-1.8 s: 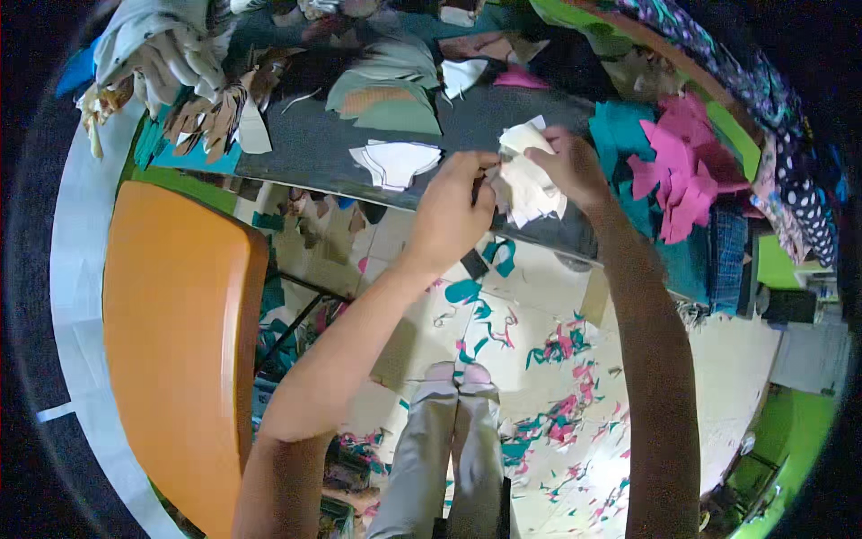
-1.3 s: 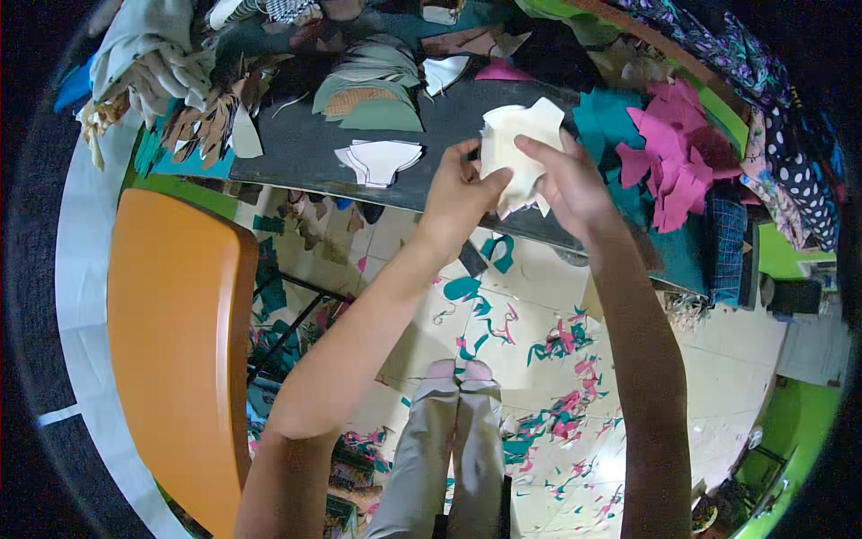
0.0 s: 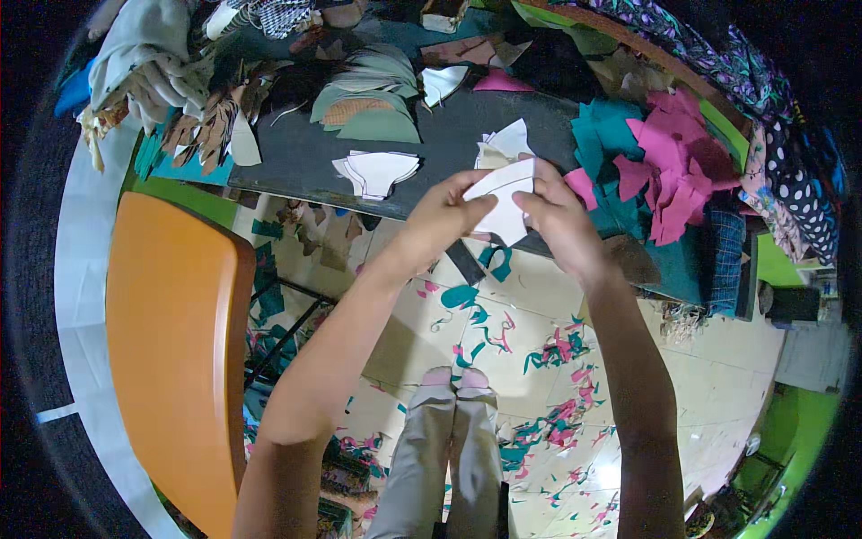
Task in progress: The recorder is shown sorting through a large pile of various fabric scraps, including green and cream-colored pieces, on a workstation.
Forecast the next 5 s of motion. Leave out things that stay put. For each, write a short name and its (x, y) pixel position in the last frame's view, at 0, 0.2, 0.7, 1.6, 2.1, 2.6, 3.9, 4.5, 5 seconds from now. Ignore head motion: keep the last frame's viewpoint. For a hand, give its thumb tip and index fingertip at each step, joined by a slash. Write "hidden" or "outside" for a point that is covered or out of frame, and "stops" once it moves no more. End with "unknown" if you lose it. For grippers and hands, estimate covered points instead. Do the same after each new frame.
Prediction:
cream fabric pieces: hidden hidden (513, 188) (513, 188) (507, 182) (502, 182) (504, 224) (472, 208) (434, 201)
white outlined fabric cutout: (504, 199) (501, 196) (390, 170) (377, 178) stops
left hand: (497, 203)/(500, 179) (485, 207)/(482, 171) (370, 168)/(358, 153) (485, 211)/(481, 184) (480, 209)/(481, 196) (463, 196)/(481, 179) (497, 215)/(498, 218) (460, 217)/(483, 220) (423, 229)/(452, 228)
right hand: (515, 198)/(510, 163) (503, 191)/(506, 153) (413, 167)/(415, 152) (585, 192)/(586, 173) (498, 216)/(518, 194) (500, 198)/(531, 187) (500, 250)/(507, 219) (494, 247)/(502, 213) (426, 263)/(448, 216)

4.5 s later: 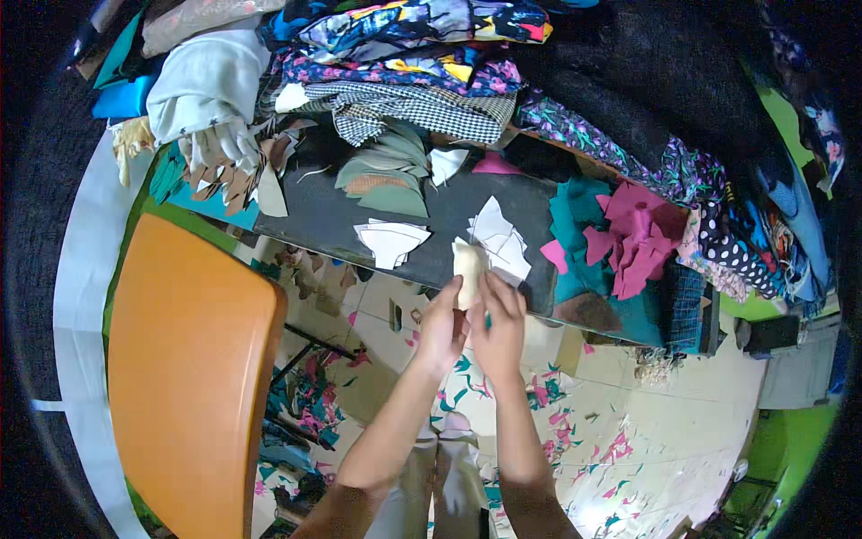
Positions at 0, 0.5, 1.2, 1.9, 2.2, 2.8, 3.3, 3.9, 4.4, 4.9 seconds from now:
cream fabric pieces: (466, 272) (436, 266) (341, 276) hidden hidden hidden hidden hidden hidden hidden
white fabric cutout: (472, 257) (472, 257) (416, 249) (391, 261) (437, 254) (503, 265) (511, 260) (543, 250) (515, 265) (503, 235)
left hand: (456, 279)/(474, 281) (425, 287)/(448, 287) (333, 293)/(349, 285) (360, 285)/(377, 273) (375, 273)/(380, 259) (455, 299)/(460, 283) (483, 309)/(486, 285) (486, 316)/(488, 289) (485, 316)/(489, 291) (474, 305)/(478, 281)
right hand: (482, 304)/(490, 276) (428, 314)/(447, 278) (425, 244)/(431, 233) (400, 271)/(400, 255) (407, 247)/(414, 231) (510, 265)/(512, 248) (525, 272)/(531, 226) (551, 259)/(553, 266) (527, 272)/(533, 261) (512, 227)/(517, 224)

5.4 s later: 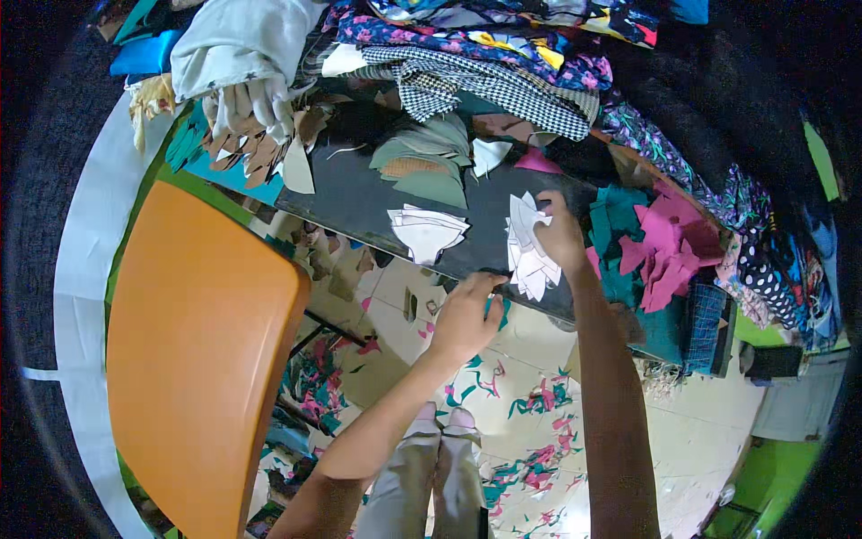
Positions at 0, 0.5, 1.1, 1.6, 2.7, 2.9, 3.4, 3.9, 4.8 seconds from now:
white fabric cutout: (529, 225) (584, 222) hidden hidden hidden hidden hidden hidden hidden
small stack of white fabric cutouts: hidden (548, 252) (532, 252) (530, 254) (482, 268) (471, 278) (449, 286) (440, 302) (442, 309)
left hand: (499, 298)/(503, 279) (500, 302)/(505, 286) (497, 307)/(502, 291) (494, 311)/(500, 296) (431, 253)/(459, 237) (434, 250)/(473, 246) (383, 267)/(418, 246) (397, 276)/(431, 254) (392, 289)/(442, 273)
right hand: (541, 218)/(542, 200) (583, 209)/(577, 204) (551, 254)/(542, 232) (548, 253)/(535, 236) (500, 272)/(491, 255) (488, 278)/(476, 265) (469, 287)/(459, 279) (463, 311)/(449, 298) (477, 312)/(481, 314)

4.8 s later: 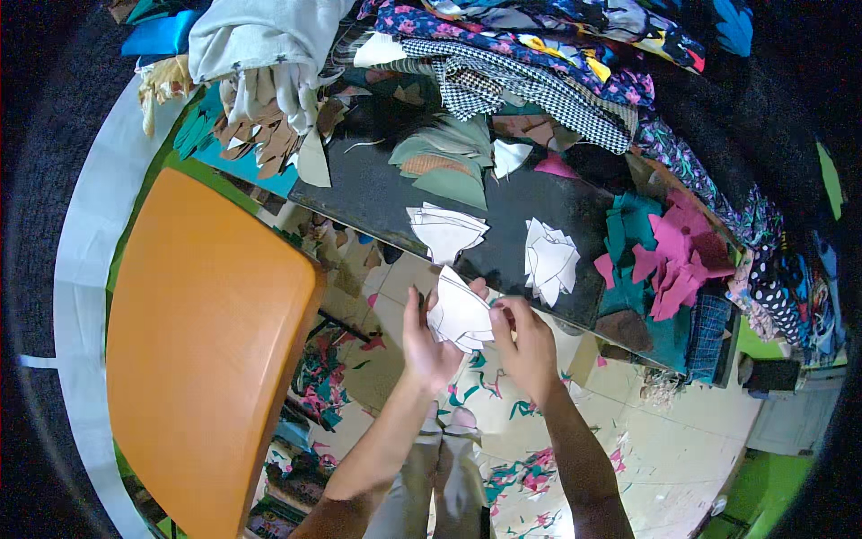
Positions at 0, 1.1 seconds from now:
small stack of white fabric cutouts: (459, 311) (475, 324)
left hand: (408, 288)/(458, 274) (457, 300)/(464, 279)
right hand: (493, 315)/(496, 317) (481, 339)/(481, 313)

